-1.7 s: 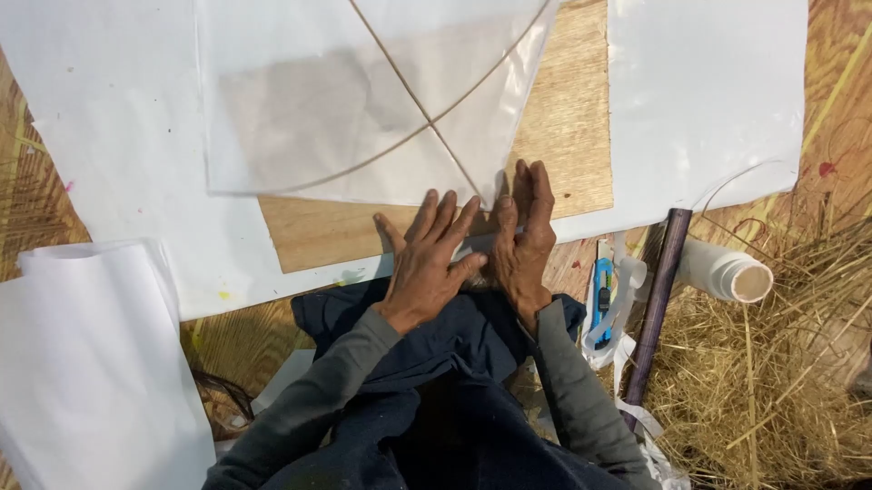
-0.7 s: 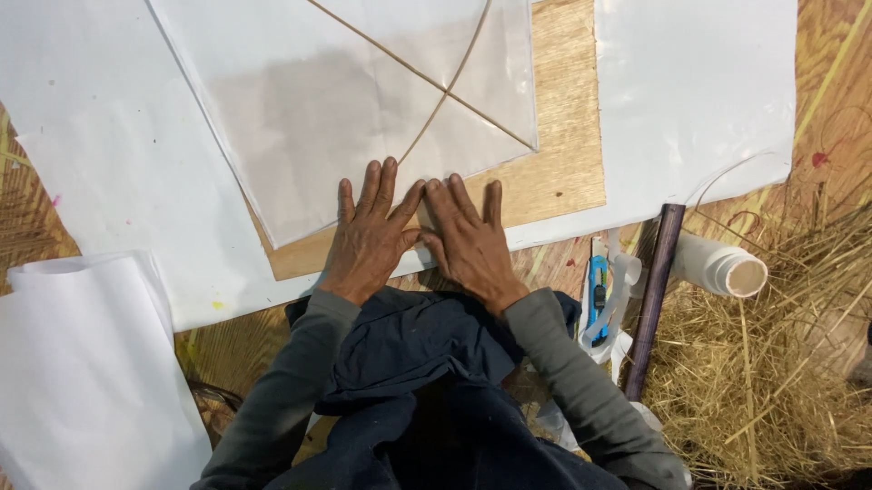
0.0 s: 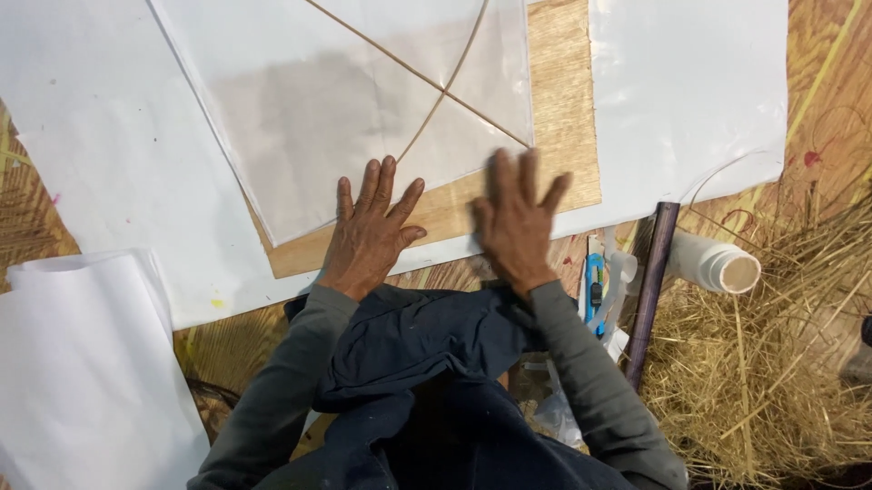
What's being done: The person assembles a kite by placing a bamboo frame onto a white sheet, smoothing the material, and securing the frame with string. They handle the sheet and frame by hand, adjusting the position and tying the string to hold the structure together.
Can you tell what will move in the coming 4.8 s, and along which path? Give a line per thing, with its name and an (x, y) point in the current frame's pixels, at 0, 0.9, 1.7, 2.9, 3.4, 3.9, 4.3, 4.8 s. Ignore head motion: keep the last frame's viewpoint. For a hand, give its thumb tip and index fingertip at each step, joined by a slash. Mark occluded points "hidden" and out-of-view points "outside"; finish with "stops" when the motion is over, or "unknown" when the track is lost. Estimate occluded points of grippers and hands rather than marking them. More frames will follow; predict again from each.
white kite with bamboo frame: (354, 79) (371, 88) (371, 86) (362, 46) (374, 57) (376, 76) (396, 75) (419, 80)
left hand: (427, 232)/(423, 181) (392, 263)/(372, 215) (376, 278)/(348, 230) (318, 270)/(290, 243) (302, 266)/(303, 263) (323, 280)/(318, 282) (316, 251)/(320, 263) (296, 186)/(297, 205)
right hand: (472, 196)/(493, 145) (375, 253)/(376, 205) (364, 274)/(359, 225) (562, 125)/(587, 108) (572, 148)/(590, 133) (558, 144)/(577, 155) (582, 145)/(585, 151) (603, 150)/(608, 153)

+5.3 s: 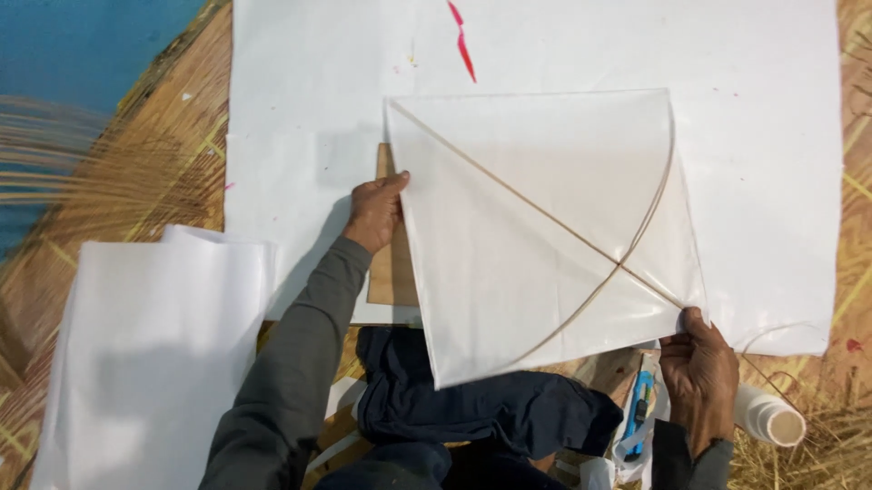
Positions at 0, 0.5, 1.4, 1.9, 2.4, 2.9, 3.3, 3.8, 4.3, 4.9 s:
white kite with bamboo frame: (542, 225) (586, 226) (616, 183) (680, 72) (739, 153) (641, 102) (631, 106) (620, 138) (615, 163) (692, 207)
left hand: (409, 174)/(407, 180) (380, 132)/(382, 133) (333, 114)/(338, 100) (302, 48)/(305, 34) (345, 16)/outside (329, 10)/outside (332, 28)/outside (344, 68)/(338, 31) (348, 106)/(356, 60) (368, 126)/(406, 106)
right hand: (688, 310)/(693, 311) (771, 309)/(781, 304) (825, 310)/(824, 287) outside outside outside outside outside (829, 210)/(830, 195) outside

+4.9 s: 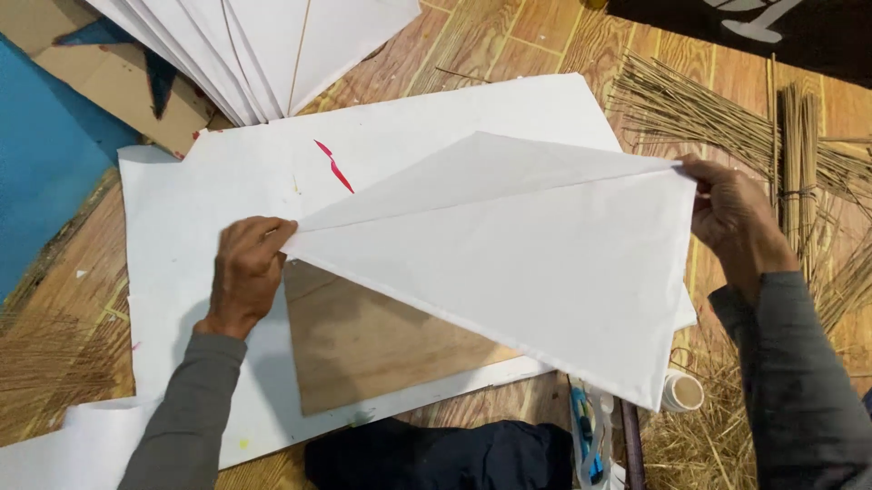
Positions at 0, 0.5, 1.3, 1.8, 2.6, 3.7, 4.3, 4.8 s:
white kite with bamboo frame: (525, 238) (435, 76) (331, 47) (313, 49) (303, 64) (322, 53) hidden hidden
curled stack of white sheets: (75, 449) (75, 449) (75, 449) (75, 449) (75, 449) (75, 449) (75, 449) outside
left hand: (265, 249)/(293, 225) (338, 240)/(334, 253) (324, 97)/(305, 104) (306, 96)/(302, 95) (290, 108)/(280, 109) (332, 165)/(329, 156) (196, 482)/(168, 458) outside/(145, 461)
right hand: (678, 165)/(685, 161) (752, 70)/(684, 74) (438, 226)/(442, 207) (431, 227)/(435, 212) (432, 225)/(436, 213) (430, 237)/(435, 225) (437, 256)/(441, 228) (453, 296)/(462, 262)

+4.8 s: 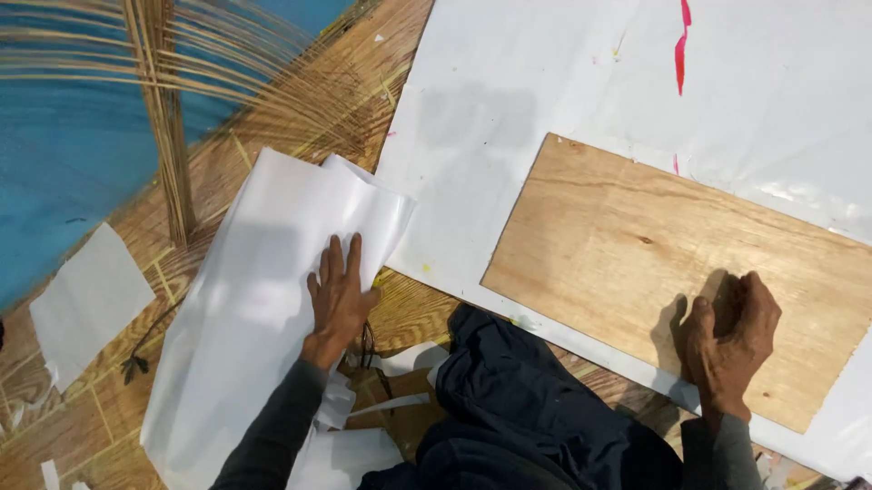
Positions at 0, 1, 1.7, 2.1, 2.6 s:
curled stack of white sheets: (266, 313) (283, 268) (308, 218) stops
left hand: (377, 293)/(354, 237) (334, 283)/(334, 276) (413, 295)/(415, 273) (498, 278)/(481, 239) (498, 272)/(482, 242)
right hand: (705, 302)/(753, 275) (712, 305)/(758, 279) (809, 352)/outside (813, 387)/outside (790, 375)/(855, 380)

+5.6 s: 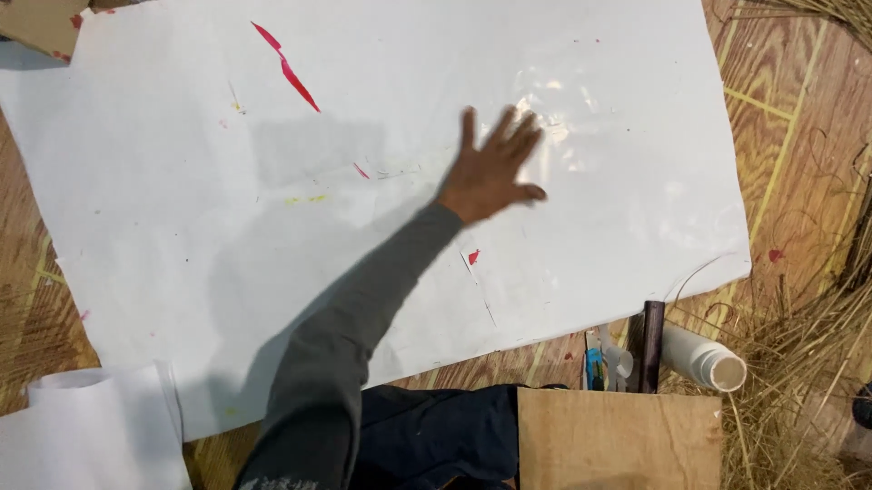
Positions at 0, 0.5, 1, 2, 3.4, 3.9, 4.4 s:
plywood board: hidden hidden hidden (600, 416) (638, 481) (586, 469) (575, 457)
curled stack of white sheets: (89, 436) (89, 436) (89, 436) outside outside outside outside
left hand: (542, 198)/(538, 131) (544, 398)/(562, 377) (371, 242)/(342, 195) (162, 456)/(100, 452) (105, 465)/(92, 441) (259, 473)/(186, 450) outside

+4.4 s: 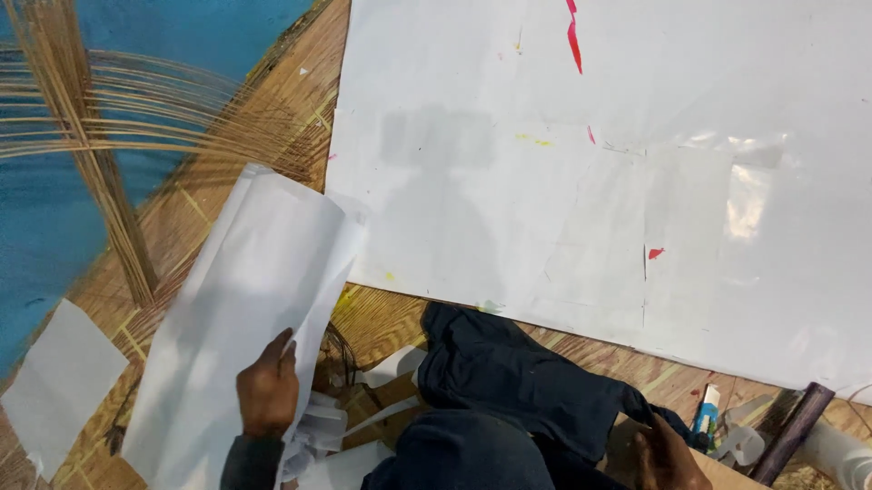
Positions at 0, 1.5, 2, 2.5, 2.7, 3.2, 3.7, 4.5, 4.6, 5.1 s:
plywood board: (681, 465) (701, 477) (615, 439) stops
single white sheet: (245, 320) hidden hidden (488, 172) (540, 178) (562, 157) (558, 172) (565, 167) (564, 167) (557, 164)
curled stack of white sheets: (238, 333) (227, 474) (227, 474) (227, 474) (227, 474) (223, 354) (250, 334) (252, 323) (246, 326) (246, 326)
right hand: (635, 434)/(650, 410) (620, 416)/(632, 387) (601, 399)/(621, 366) (689, 391)/(638, 351) (730, 380)/(677, 344) (676, 341)/(676, 343) (666, 347)/(673, 354) (705, 351)/(707, 349) (718, 348)/(720, 347) (698, 348)/(700, 350)

